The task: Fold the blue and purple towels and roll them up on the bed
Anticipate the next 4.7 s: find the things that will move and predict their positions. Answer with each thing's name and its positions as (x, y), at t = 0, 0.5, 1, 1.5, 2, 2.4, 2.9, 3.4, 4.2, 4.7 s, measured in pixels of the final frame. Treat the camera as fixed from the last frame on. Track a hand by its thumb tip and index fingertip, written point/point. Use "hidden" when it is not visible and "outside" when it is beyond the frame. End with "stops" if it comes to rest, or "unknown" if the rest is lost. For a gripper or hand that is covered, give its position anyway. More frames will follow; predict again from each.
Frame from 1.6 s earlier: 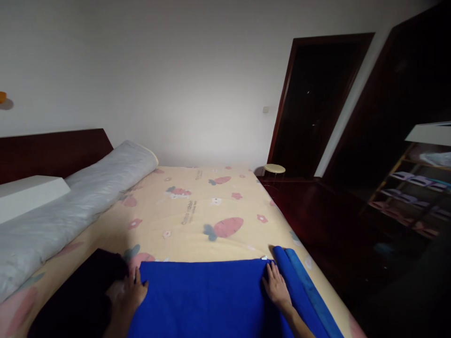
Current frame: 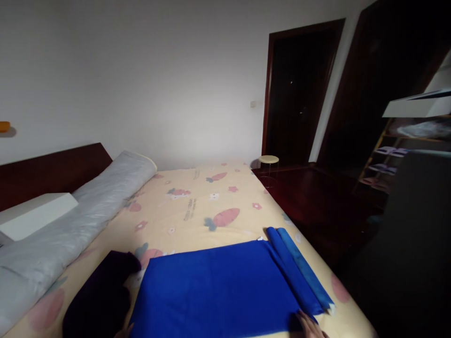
blue towel with white tag: hidden hidden (214, 291) (218, 290) (217, 291) (213, 285) (210, 280) stops

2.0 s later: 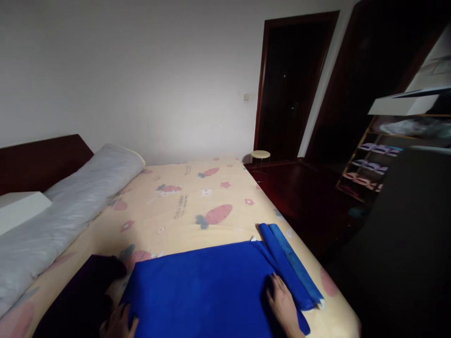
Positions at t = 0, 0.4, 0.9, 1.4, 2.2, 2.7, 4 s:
blue towel with white tag: (208, 291) (205, 286) (201, 280) (200, 280) (202, 278) (199, 279) (201, 282)
left hand: (131, 318)/(131, 306) (196, 279)/(197, 264) (147, 277)/(143, 267) (143, 276)/(139, 266) (209, 267)/(211, 253) (147, 272)/(141, 263) (156, 273)/(151, 264)
right hand: (268, 286)/(268, 274) (212, 282)/(209, 266) (249, 254)/(252, 241) (253, 251)/(256, 240) (213, 266)/(209, 253) (246, 252)/(253, 240) (248, 256)/(254, 245)

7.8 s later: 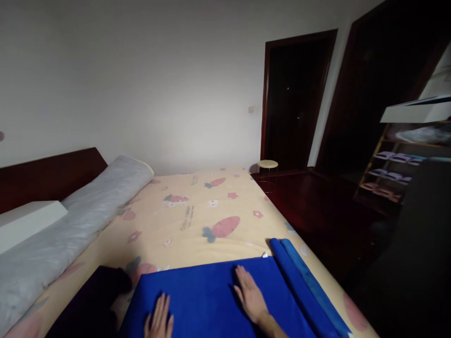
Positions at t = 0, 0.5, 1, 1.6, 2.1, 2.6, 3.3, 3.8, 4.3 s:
blue towel with white tag: (208, 302) (211, 296) (208, 296) (209, 299) (208, 298) (209, 298) (212, 308) stops
left hand: (169, 318)/(169, 296) (210, 288)/(212, 272) (171, 282)/(169, 269) (196, 283)/(195, 269) (159, 282)/(151, 275) (172, 281)/(169, 268) unknown
right hand: (235, 287)/(235, 269) (214, 288)/(212, 273) (241, 273)/(243, 259) (227, 280)/(227, 265) (263, 268)/(272, 258) (250, 274)/(253, 261) (279, 313)/(280, 292) outside/(297, 316) outside/(236, 317)

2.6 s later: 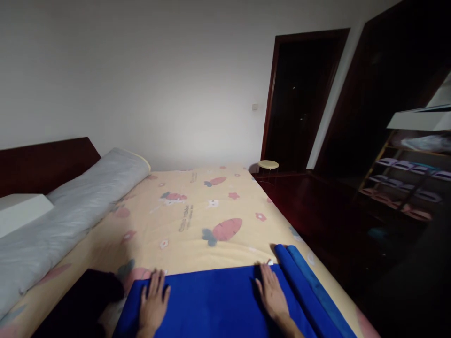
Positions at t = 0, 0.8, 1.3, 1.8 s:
blue towel with white tag: (209, 306) (212, 316) (212, 318) (213, 322)
right hand: (253, 280)/(256, 265) (284, 324)/(285, 301) outside/(303, 329) outside/(238, 328)

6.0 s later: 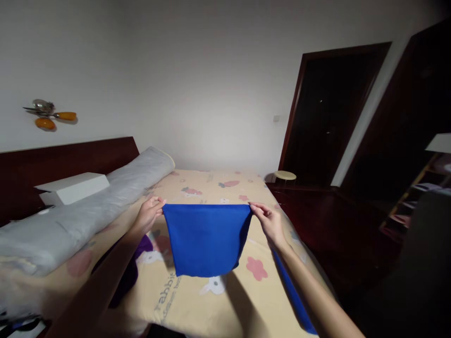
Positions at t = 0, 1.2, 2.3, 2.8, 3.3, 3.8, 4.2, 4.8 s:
blue towel with white tag: (207, 237) (214, 237) (211, 235) (214, 214) (215, 270) (216, 279) stops
left hand: (168, 200)/(161, 202) (170, 198)/(169, 198) (178, 204)/(175, 209) (181, 197)/(181, 200) unknown
right hand: (251, 206)/(249, 205) (262, 200)/(263, 200) (249, 205)/(253, 211) (248, 198)/(248, 200) (257, 302)/(253, 302) (256, 333)/(254, 330) outside (218, 316)/(218, 295)

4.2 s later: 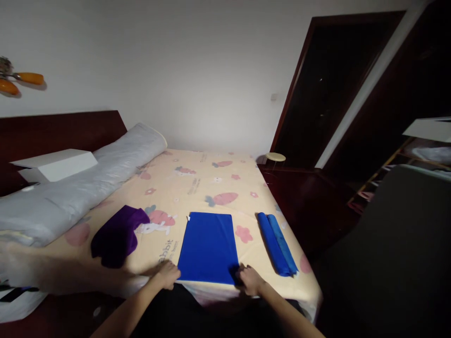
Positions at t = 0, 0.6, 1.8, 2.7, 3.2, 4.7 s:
left hand: (177, 283)/(178, 280) (203, 268)/(204, 253) (195, 264)/(195, 248) (189, 264)/(190, 249) (204, 255)/(208, 243) (197, 262)/(200, 249)
right hand: (239, 287)/(238, 282) (210, 269)/(210, 255) (219, 265)/(222, 250) (218, 251)/(222, 240) (208, 261)/(206, 249) (220, 258)/(222, 246)

